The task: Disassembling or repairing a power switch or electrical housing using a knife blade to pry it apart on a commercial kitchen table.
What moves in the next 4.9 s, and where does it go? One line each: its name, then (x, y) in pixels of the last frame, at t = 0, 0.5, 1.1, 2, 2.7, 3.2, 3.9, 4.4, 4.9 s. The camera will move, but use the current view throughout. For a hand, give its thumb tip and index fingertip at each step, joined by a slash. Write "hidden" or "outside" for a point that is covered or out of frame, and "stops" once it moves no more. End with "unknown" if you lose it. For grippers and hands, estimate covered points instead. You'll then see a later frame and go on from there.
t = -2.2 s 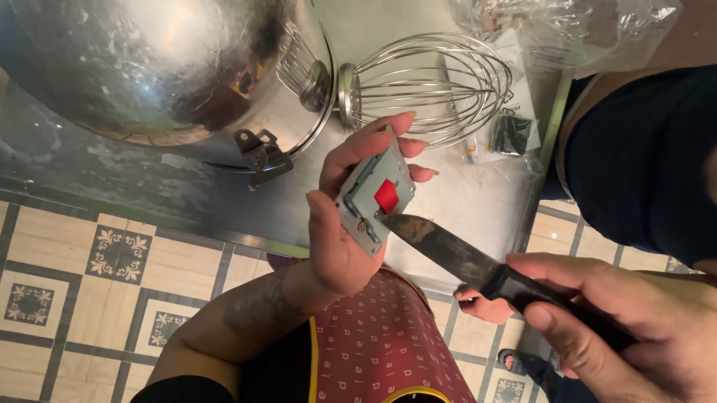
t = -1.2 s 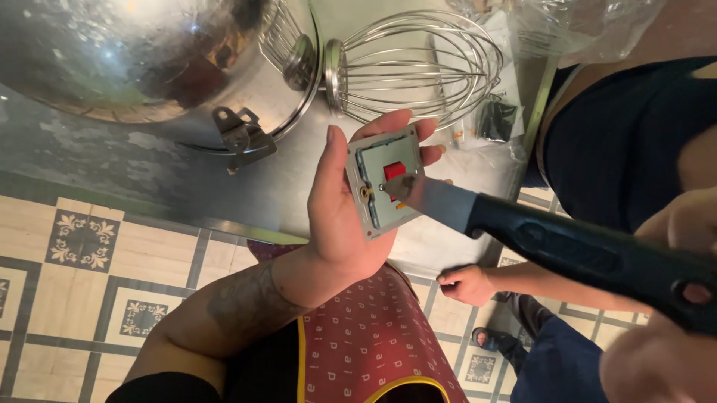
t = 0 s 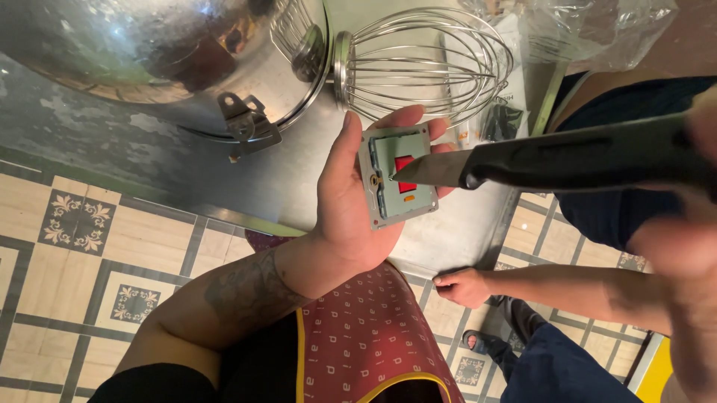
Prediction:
grey switch plate with red rocker: (399, 176) (401, 177) (413, 193) (398, 188) (404, 193) (415, 191) (406, 173) (405, 160) (411, 157)
black-handled knife: (515, 163) (521, 168) hidden hidden hidden hidden hidden (603, 296) (503, 294)
left hand: (348, 118)/(415, 110) (351, 118)/(419, 113) (371, 130)/(442, 140) (360, 126)/(425, 133) (361, 128)/(434, 138) (369, 125)/(441, 130) (362, 114)/(425, 112) (354, 101)/(418, 106) (357, 92)/(426, 95)
right hand: (476, 289)/(456, 278) (473, 281)/(455, 275) (414, 264)/(428, 261) (439, 219)/(440, 213) (415, 193)/(419, 181) (434, 232)/(444, 222) (398, 214)/(403, 185) (692, 353)/(663, 336) (598, 343)/(598, 333)

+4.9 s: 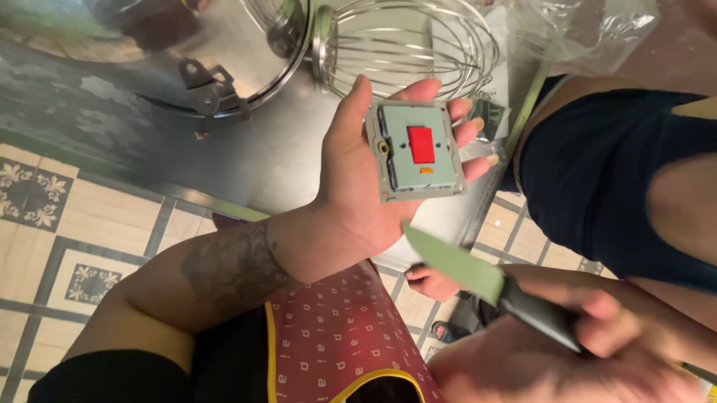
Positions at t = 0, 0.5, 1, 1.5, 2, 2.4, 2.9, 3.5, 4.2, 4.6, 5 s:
grey switch plate with red rocker: (414, 149) (413, 147) (394, 133) (398, 137) (389, 129) (400, 140) (409, 150) (394, 165) (415, 261) (424, 268) (442, 236)
black-handled knife: (504, 292) (520, 296) (442, 258) (405, 253) (397, 250) (434, 271) (423, 272) (428, 272) (470, 256) (492, 267) (523, 257)
left hand: (361, 76)/(433, 84) (352, 75)/(430, 82) (322, 57)/(407, 63) (336, 64)/(410, 69) (327, 56)/(400, 65) (346, 60)/(426, 72) (366, 71)/(439, 92) (339, 91)/(433, 101) (429, 190)/(474, 215) (458, 217)/(470, 213) (416, 157)/(468, 209)
right hand: (602, 344)/(598, 332) (590, 372)/(583, 338) (472, 305)/(485, 291) (406, 275)/(421, 242) (401, 271)/(418, 237) (434, 295)/(450, 256) (423, 293)/(436, 253) (417, 295)/(429, 252) (459, 274)/(467, 254) (454, 269)/(461, 258) (460, 267)/(478, 256)

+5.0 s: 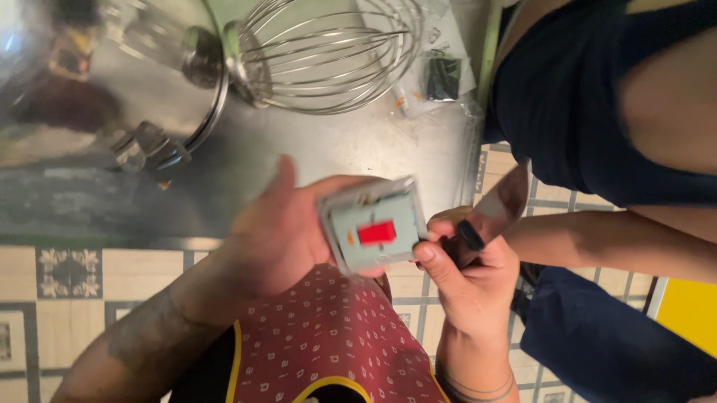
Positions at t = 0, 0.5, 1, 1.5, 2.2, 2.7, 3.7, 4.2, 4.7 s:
grey switch plate with red rocker: (373, 227) (377, 239) (379, 202) (356, 164) (352, 151) (357, 167) (328, 153) (302, 149) (303, 113)
black-handled knife: (478, 226) (512, 245) (474, 285) (457, 236) (449, 217) (450, 249) (353, 240) (345, 237) (332, 200)
left hand: (296, 160)/(391, 192) (357, 175)/(389, 201) (331, 154)/(396, 169) (295, 104)/(348, 118) (302, 84)/(358, 122) (319, 105)/(382, 102) (311, 117)/(328, 94) (276, 115)/(293, 83) (263, 71)/(282, 58)
right hand: (414, 253)/(431, 236) (430, 271)/(450, 235) (400, 256)/(426, 254) (440, 264)/(440, 216) (433, 242)/(432, 203) (440, 271)/(440, 228) (347, 282)/(351, 231) (339, 273)/(342, 228) (326, 235)/(333, 189)

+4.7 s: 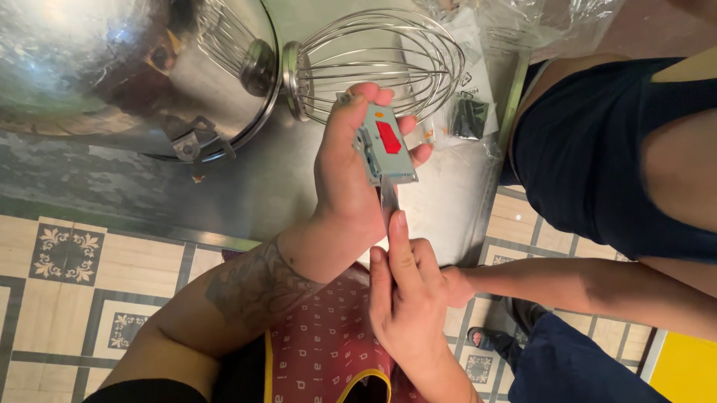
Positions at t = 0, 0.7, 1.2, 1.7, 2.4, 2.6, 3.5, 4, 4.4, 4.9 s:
grey switch plate with red rocker: (381, 140) (384, 143) (386, 151) (399, 169) (388, 157) (383, 138) (432, 230) (438, 230) (426, 229) (434, 216)
black-handled knife: (392, 222) (401, 223) (390, 227) (431, 280) (417, 236) (412, 214) (487, 267) (493, 271) (487, 277) (481, 285)
left hand: (356, 100)/(369, 90) (364, 100)/(375, 96) (370, 107)/(390, 101) (373, 120)/(413, 123) (362, 112)/(381, 115) (357, 96)/(375, 95) (433, 258)/(441, 197) (442, 258)/(441, 209) (431, 251)/(437, 205) (432, 236)/(444, 174)
right hand: (378, 253)/(399, 212) (390, 256)/(406, 213) (388, 266)/(399, 214) (428, 319)/(436, 268) (407, 269)/(422, 230) (400, 253)/(419, 212) (443, 266)/(459, 255) (451, 267)/(470, 256) (458, 278)/(465, 262) (493, 301)/(470, 250)

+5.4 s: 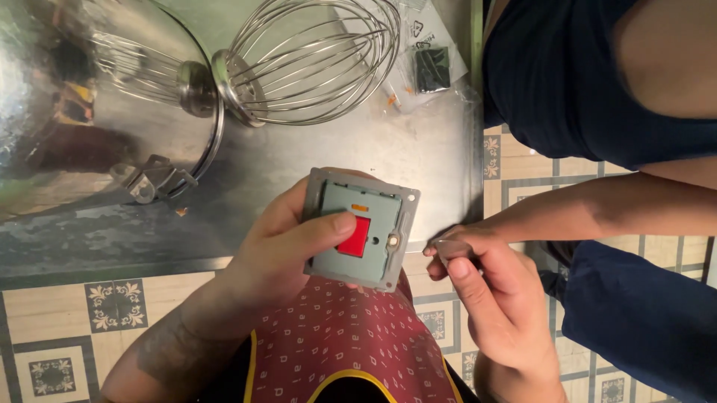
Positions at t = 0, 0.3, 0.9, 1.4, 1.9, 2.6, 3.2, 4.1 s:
grey switch plate with red rocker: (358, 229) (359, 217) (357, 239) (357, 244) (340, 226) (264, 207) (274, 207) (278, 196)
black-handled knife: (454, 255) (446, 250) (406, 250) (401, 253) (390, 227) (365, 171) (386, 210) (396, 186)
left hand: (345, 222)/(368, 186) (357, 226)/(368, 181) (394, 255)/(375, 194) (408, 264)/(374, 203) (392, 246)/(352, 189) (276, 205)/(244, 185) (291, 208)/(262, 185) (287, 196)/(264, 169)
right hand: (459, 263)/(444, 255) (438, 257)/(440, 243) (400, 279)/(405, 220) (400, 283)/(402, 225) (392, 257)/(399, 202) (296, 157)/(283, 144) (295, 202)/(287, 180) (306, 163)/(302, 154)

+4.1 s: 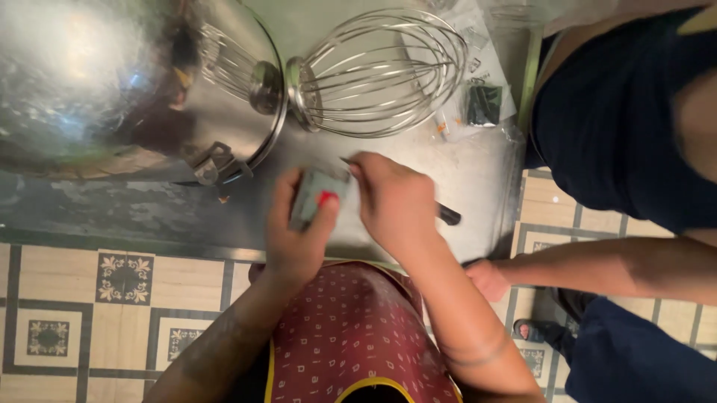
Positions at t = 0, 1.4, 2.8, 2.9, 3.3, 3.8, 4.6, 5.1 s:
grey switch plate with red rocker: (319, 197) (307, 252) (352, 246) (354, 248) (355, 251) (349, 236) (352, 229) (338, 222)
black-handled knife: (437, 209) (440, 278) (404, 293) (412, 292) (434, 268) (392, 228) (468, 290) (474, 285)
left hand: (328, 199)/(310, 169) (312, 261)/(321, 214) (356, 274)/(349, 227) (357, 276)/(350, 228) (357, 281)/(354, 227) (366, 257)/(344, 209) (358, 245)/(344, 204) (357, 231)/(327, 182)
right hand: (354, 172)/(352, 162) (371, 275)/(361, 225) (409, 247)/(406, 245) (409, 249)/(409, 247) (405, 266)/(403, 256) (393, 248)/(394, 185) (377, 229)/(393, 170) (373, 211)/(377, 157)

